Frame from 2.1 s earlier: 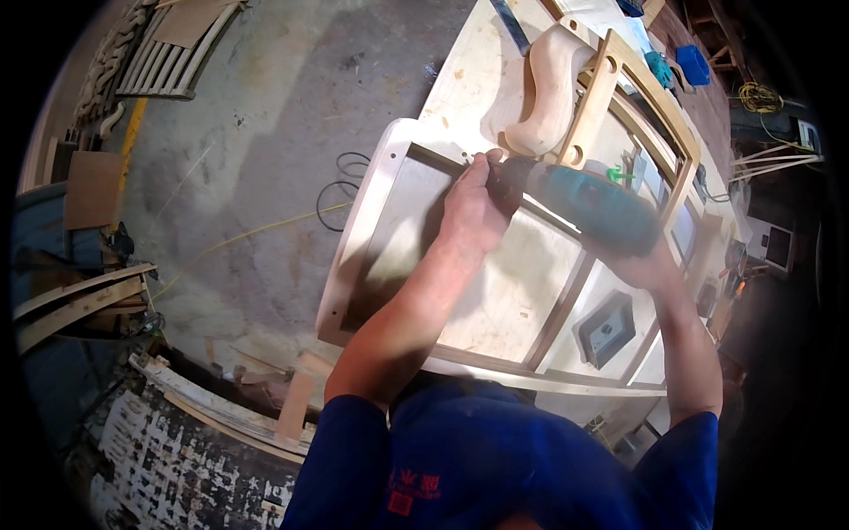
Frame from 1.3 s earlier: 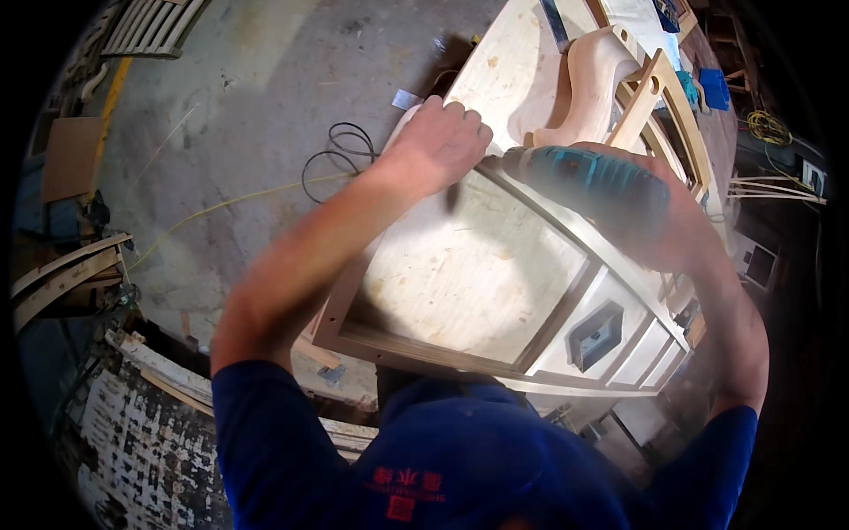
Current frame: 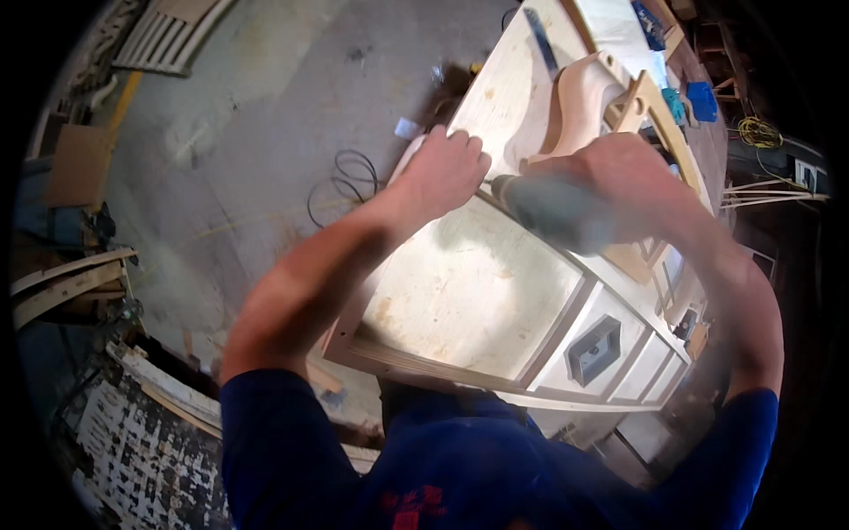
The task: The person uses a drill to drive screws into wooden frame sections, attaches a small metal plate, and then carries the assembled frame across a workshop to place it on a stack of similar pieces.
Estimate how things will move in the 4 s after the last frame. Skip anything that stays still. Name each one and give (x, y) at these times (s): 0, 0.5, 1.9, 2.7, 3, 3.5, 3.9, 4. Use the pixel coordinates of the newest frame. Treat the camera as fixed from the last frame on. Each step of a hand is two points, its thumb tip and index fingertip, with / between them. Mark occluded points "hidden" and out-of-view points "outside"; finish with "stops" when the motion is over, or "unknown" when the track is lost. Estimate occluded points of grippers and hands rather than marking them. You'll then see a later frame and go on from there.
teal cordless drill: (557, 209) (575, 300) (511, 310) (511, 310) (511, 310) (502, 316) (523, 367) (528, 362)
long pale wooden frame with crossbars: (560, 331) (556, 352) (578, 337) stops
small metal screw: hidden hidden hidden hidden (507, 358) (486, 305) (467, 257) (462, 254)
left hand: (473, 173)/(474, 167) (417, 238)/(395, 182) (475, 421)/(470, 416) (498, 364)/(500, 341) (507, 372)/(512, 358) (434, 287)/(437, 280) (446, 245)/(454, 244) (454, 246)/(464, 247)
right hand: (580, 216)/(544, 172) (587, 323)/(579, 274) (592, 356)/(591, 352) (585, 351)/(582, 354) (513, 363)/(514, 363) (522, 324)/(521, 291) (513, 377)/(532, 331) (521, 368)/(529, 334)

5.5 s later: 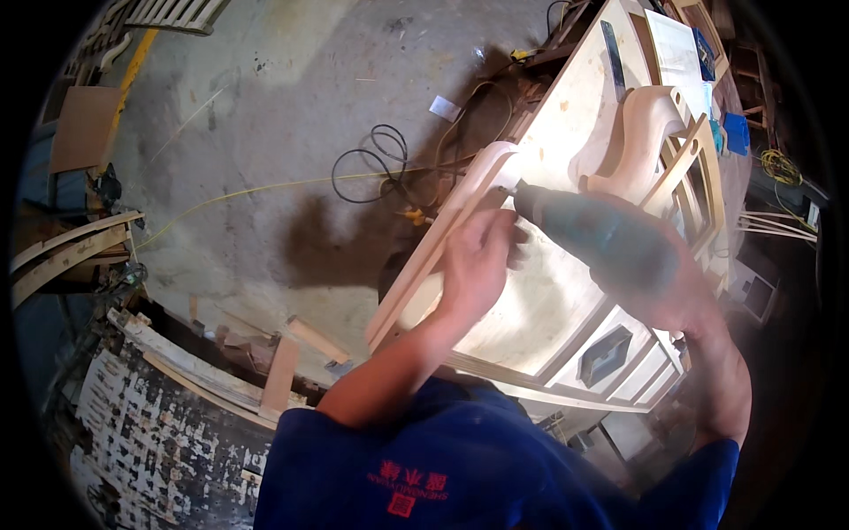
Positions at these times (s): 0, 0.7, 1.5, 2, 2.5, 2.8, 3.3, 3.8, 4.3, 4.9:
teal cordless drill: (597, 238) (594, 226) (544, 322) stops
long pale wooden frame with crossbars: (581, 338) (587, 337) (591, 335) (604, 348) stops
left hand: (506, 211)/(507, 200) (504, 210)/(475, 198) (478, 195)/(445, 173) (436, 415)/(428, 406) (442, 422)/(438, 420) (421, 432)/(419, 425) (413, 402)/(407, 390) (425, 411)/(427, 403) (418, 444)/(416, 435) (403, 459)/(400, 449)
right hand: (608, 276)/(592, 202) (606, 261)/(576, 189) (560, 328)/(549, 292) (522, 410)/(519, 402) (515, 405)/(514, 398) (524, 427)/(516, 420) (498, 408)/(497, 396) (494, 393)/(489, 390) (516, 434)/(511, 434) (525, 443)/(514, 446)

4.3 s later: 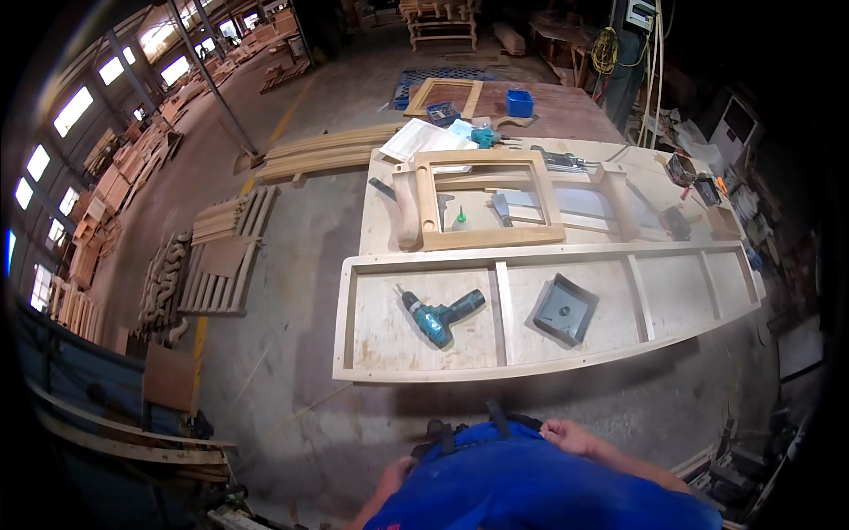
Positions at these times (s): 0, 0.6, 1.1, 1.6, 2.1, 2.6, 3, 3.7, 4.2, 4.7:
long pale wooden frame with crossbars: (557, 309) (557, 309) (557, 309) (557, 309) (565, 307) (571, 308) (581, 303) (560, 332) (540, 314) (478, 358)
left hand: (422, 471)/(423, 468) (413, 491)/(416, 490) (418, 474)/(423, 474) (431, 455)/(435, 459) (459, 365)/(447, 342) (509, 357)/(487, 339) (502, 356)/(483, 337) (516, 364)/(499, 349) (487, 370)/(470, 353) (375, 404)/(359, 384)
right hand: (544, 435)/(544, 441) (558, 436)/(553, 448) (571, 441)/(569, 453) (592, 414)/(595, 421) (589, 333)/(598, 329) (621, 341)/(632, 335) (634, 322)/(645, 317) (649, 304)/(647, 311) (645, 302)/(645, 312) (604, 336)/(594, 345)

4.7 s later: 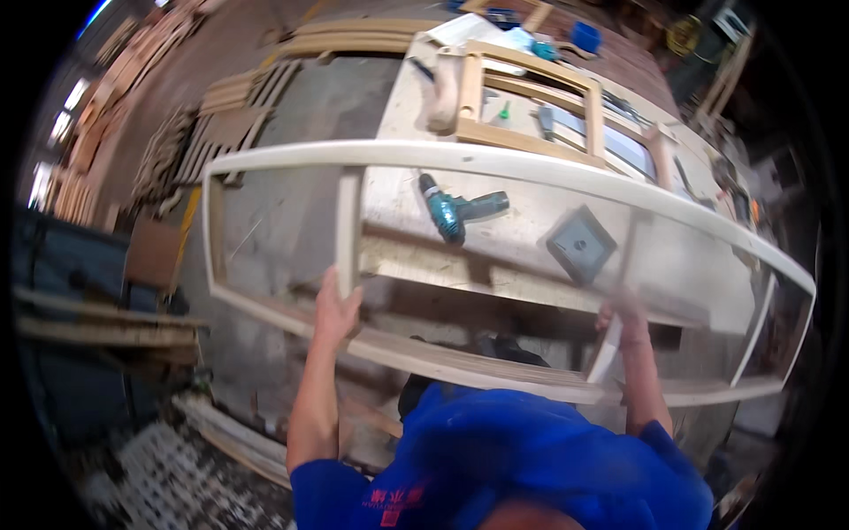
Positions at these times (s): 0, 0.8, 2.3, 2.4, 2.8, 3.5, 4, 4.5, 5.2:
long pale wooden frame with crossbars: (491, 265) (477, 242) (294, 55) (293, 55) (291, 25) outside outside outside outside
left hand: (365, 290)/(351, 263) (237, 257)/(226, 245) (235, 97)/(240, 98) (237, 90)/(242, 90) (243, 50)/(246, 50) (250, 11)/(254, 10) (240, 5)/(241, 6) outside (211, 2)/(214, 3)
right hand: (629, 289)/(613, 294) (421, 213)/(420, 230) (302, 15)/(304, 25) (301, 10)/(303, 20) outside outside outside outside outside

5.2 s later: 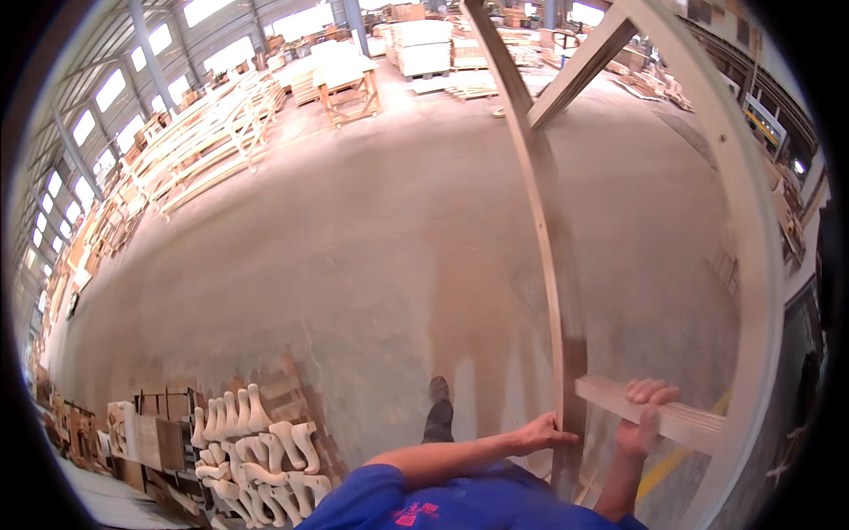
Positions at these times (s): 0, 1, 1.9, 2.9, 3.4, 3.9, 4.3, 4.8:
long pale wooden frame with crossbars: (650, 305) (462, 63) (384, 51) (332, 55) (320, 53) (310, 50) (313, 45) (318, 38)
left hand: (579, 436)/(584, 427) (462, 146)/(468, 147) (387, 92)/(392, 96) (327, 74)/(334, 75) (314, 65)/(320, 67) (301, 56)/(306, 57) (305, 55)/(309, 55) (313, 52)/(315, 52)
right hand: (652, 407)/(658, 400) (465, 77)/(470, 80) (379, 48)/(383, 50) (348, 48)/(348, 51) (330, 44)/(330, 48) (319, 40)/(320, 44) (322, 38)/(322, 43) (320, 30)/(322, 33)

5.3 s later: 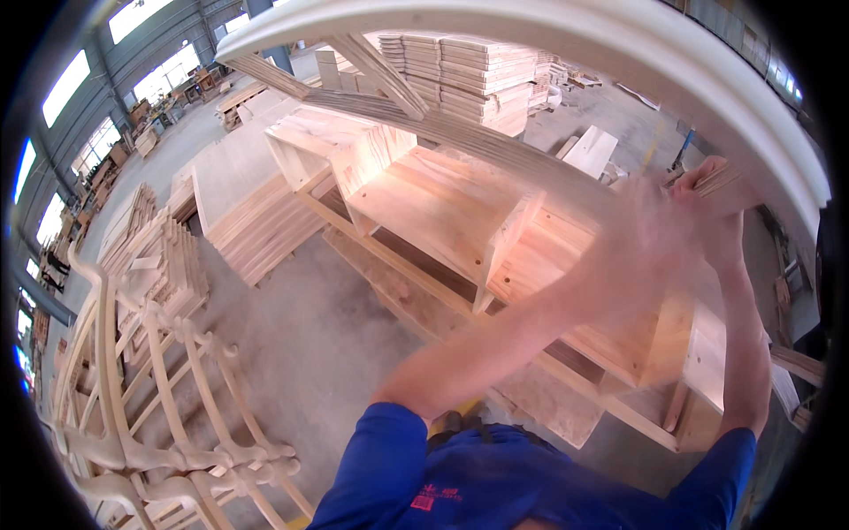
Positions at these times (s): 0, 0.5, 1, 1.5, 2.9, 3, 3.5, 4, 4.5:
long pale wooden frame with crossbars: (597, 132) (594, 191) (624, 258) (671, 298) (733, 352) (687, 307) (761, 365) hidden hidden
left hand: (693, 249)/(687, 212) (563, 188)/(593, 159) (474, 264)/(510, 279) (455, 275)/(480, 274) (468, 239)/(499, 246) (480, 261)/(506, 269) (666, 504)/(663, 505) (712, 518)/(711, 517) (729, 509)/(728, 505)
right hand: (689, 191)/(696, 179) (630, 211)/(636, 192) (574, 244)/(579, 228) (566, 309)/(592, 285) (727, 425)/(697, 430) (716, 443)/(691, 450) outside outside outside

